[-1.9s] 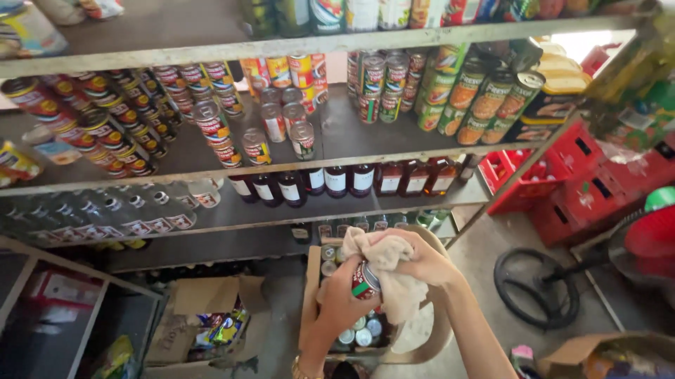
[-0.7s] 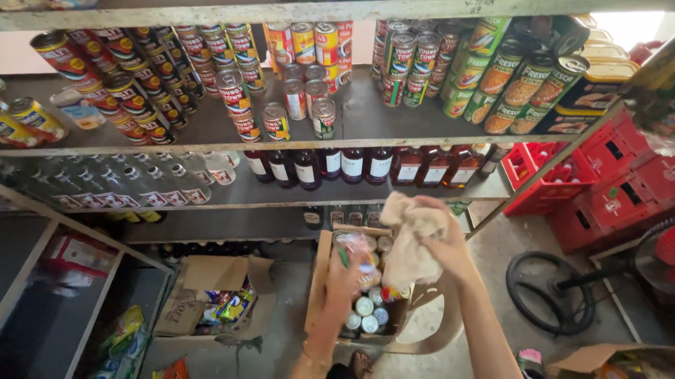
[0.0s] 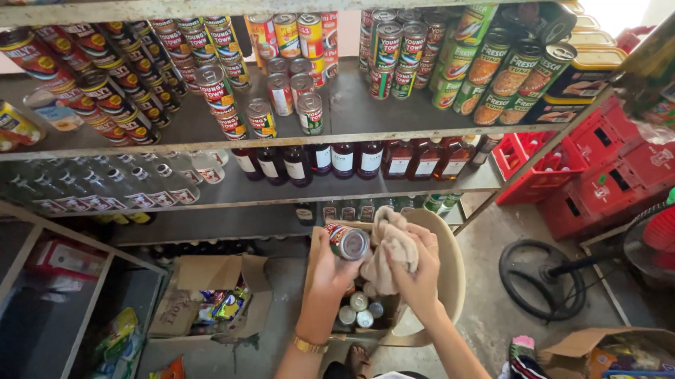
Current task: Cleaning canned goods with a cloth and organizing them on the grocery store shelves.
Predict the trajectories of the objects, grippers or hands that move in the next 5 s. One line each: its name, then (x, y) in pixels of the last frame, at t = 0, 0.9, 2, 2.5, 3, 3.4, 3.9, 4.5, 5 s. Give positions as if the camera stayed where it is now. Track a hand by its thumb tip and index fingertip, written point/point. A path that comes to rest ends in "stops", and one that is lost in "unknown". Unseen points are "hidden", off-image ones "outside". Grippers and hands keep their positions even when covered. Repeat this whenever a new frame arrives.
red Young's Town sardine can: (346, 240) (339, 246) (353, 260) (352, 261) (362, 268) (361, 260) (359, 259) (358, 260) (354, 264)
beige cloth: (389, 251) (377, 271) (358, 225) (370, 242) (373, 230) (379, 230) (376, 235) (377, 237) (388, 236)
left hand: (322, 232)/(343, 226) (319, 234)/(339, 230) (325, 246)/(349, 233) (331, 243)/(351, 237) (333, 248)/(348, 248) (337, 238)/(347, 236) (341, 240)/(345, 233) (335, 239)/(349, 239) (332, 241)/(358, 241)
right hand: (386, 250)/(392, 229) (378, 278)/(370, 259) (370, 233)/(349, 221) (373, 247)/(368, 216) (383, 232)/(361, 228) (380, 230)/(365, 225) (389, 231)/(371, 222) (375, 244)/(367, 224) (384, 224)/(382, 212)

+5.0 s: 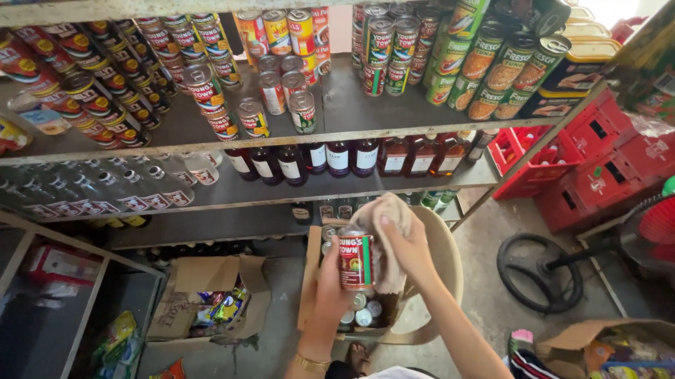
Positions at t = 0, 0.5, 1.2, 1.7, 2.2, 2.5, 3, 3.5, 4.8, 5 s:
red Young's Town sardine can: (354, 260) (354, 269) (346, 254) (337, 246) (348, 263) (330, 236) (344, 250) (350, 243) (346, 253) (349, 255)
beige cloth: (388, 232) (377, 240) (395, 243) (372, 267) (350, 228) (352, 238) (360, 220) (367, 245) (360, 231) (363, 229)
left hand: (332, 237)/(358, 237) (341, 240)/(360, 241) (324, 235)/(347, 240) (310, 228)/(331, 225) (327, 237)/(345, 231) (302, 222)/(331, 215) (320, 228)/(341, 226) (342, 240)/(348, 234) (372, 267)/(353, 233) (370, 266)/(351, 231)
right hand: (384, 220)/(382, 207) (363, 242)/(364, 225) (400, 221)/(399, 212) (380, 285)/(363, 263) (348, 238)/(356, 203) (349, 254)/(353, 229) (360, 223)/(351, 208) (354, 252)/(368, 222) (355, 260)/(342, 216) (350, 243)/(347, 221)

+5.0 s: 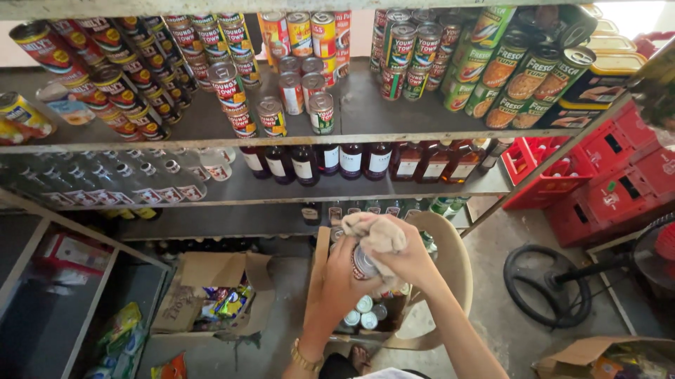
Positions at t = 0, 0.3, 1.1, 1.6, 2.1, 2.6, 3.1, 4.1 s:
red Young's Town sardine can: (364, 262) (340, 245) (342, 253) (336, 262) (337, 270) (300, 171) (216, 50) (202, 22)
beige cloth: (382, 237) (405, 232) (356, 237) (362, 246) (354, 262) (337, 252) hidden hidden
left hand: (385, 274)/(367, 238) (317, 225)/(333, 227) (330, 228)/(348, 220) (335, 251)/(335, 249) (336, 263)/(337, 262) (300, 186)/(288, 171) (211, 79)/(186, 55) (203, 69)/(192, 59)
right hand: (366, 251)/(364, 228) (411, 222)/(410, 211) (350, 254)/(344, 215) (360, 251)/(371, 229) (354, 264)/(357, 250) (301, 194)/(303, 170) (220, 83)/(226, 42) (218, 54)/(228, 22)

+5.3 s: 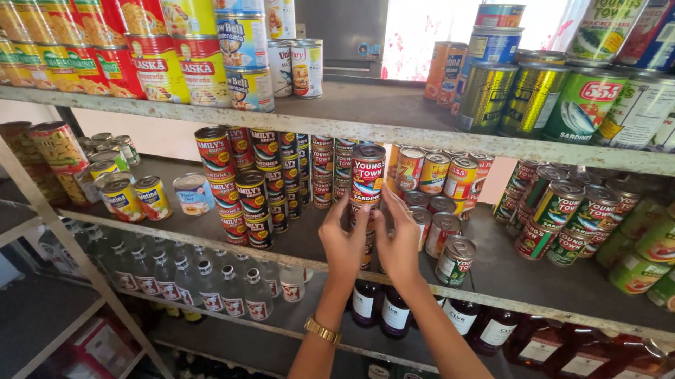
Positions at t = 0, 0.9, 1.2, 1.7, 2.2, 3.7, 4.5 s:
red Young's Town sardine can: (368, 175) (364, 170) (340, 168) (314, 148) (308, 141) (318, 158) (318, 158)
red Young's Town sardine can: (363, 216) (358, 216) (338, 213) (316, 187) (309, 174) (319, 183) (319, 183)
red Young's Town sardine can: (364, 253) (355, 249) (336, 244) (318, 215) (310, 200) (317, 208) (317, 208)
green Young's Town sardine can: (455, 261) (455, 261) (455, 261) (455, 261) (455, 261) (455, 261) outside
left hand: (366, 205)/(352, 194) (358, 256)/(345, 233) (335, 251)/(321, 231) (322, 225)/(302, 204) (309, 212)/(298, 208) (421, 271)/(404, 261) outside/(481, 377)
right hand: (378, 212)/(386, 186) (363, 264)/(364, 255) (340, 259)/(343, 250) (319, 229)/(329, 228) (311, 213)/(319, 206) (465, 271)/(487, 252) outside

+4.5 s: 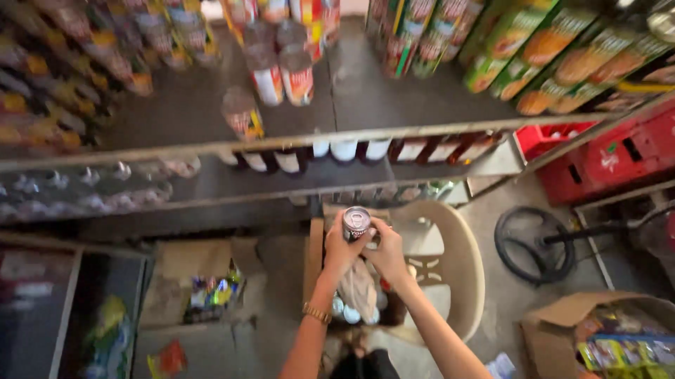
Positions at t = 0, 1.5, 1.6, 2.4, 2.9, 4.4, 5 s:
beige cloth: (359, 290) (394, 310) (403, 311) (418, 348) (416, 342) (413, 358) (425, 338)
green Young's Town sardine can: (355, 224) hidden (374, 324) (373, 334) (389, 350) (368, 339) (357, 295)
left hand: (373, 231)/(356, 213) (406, 345)/(387, 298) (405, 346)/(385, 302) (403, 360)/(380, 327) (413, 377)/(394, 344) (396, 373)/(365, 335) (347, 297)/(359, 287)
right hand: (363, 244)/(367, 217) (409, 341)/(412, 312) (415, 341)/(419, 313) outside/(419, 340) (420, 375)/(408, 352) outside/(401, 374) (433, 345)/(429, 306)

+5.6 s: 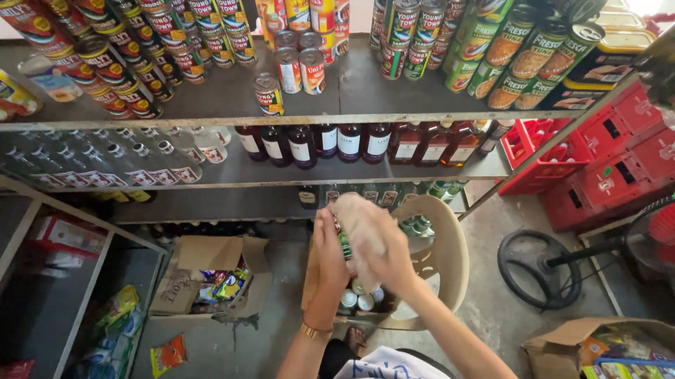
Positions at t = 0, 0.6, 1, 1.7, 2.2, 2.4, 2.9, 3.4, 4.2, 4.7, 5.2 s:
beige cloth: (360, 232) (361, 243) (366, 233) (384, 230) (378, 232) (380, 246) (379, 239) (366, 239) (361, 244) (355, 248) (359, 250)
green Young's Town sardine can: (343, 240) hidden hidden (359, 244) (357, 244) (352, 244) (354, 234) (343, 229) stops
left hand: (322, 214)/(339, 207) (333, 216)/(346, 214) (341, 220)/(351, 215) (334, 221)/(360, 221) (349, 226)/(354, 226) (349, 222)/(353, 222) (343, 214)/(350, 210) (335, 212)/(345, 208) (339, 235)/(344, 222) (319, 232)/(347, 227) (322, 224)/(347, 221)
right hand: (360, 232)/(361, 204) (376, 236)/(374, 212) (373, 236)/(382, 205) (379, 221)/(376, 203) (376, 221)/(376, 205) (374, 239)/(374, 217) (373, 234)/(379, 211) (364, 239)/(369, 215) (362, 253)/(363, 219) (361, 269)/(348, 247) (361, 266)/(356, 243)

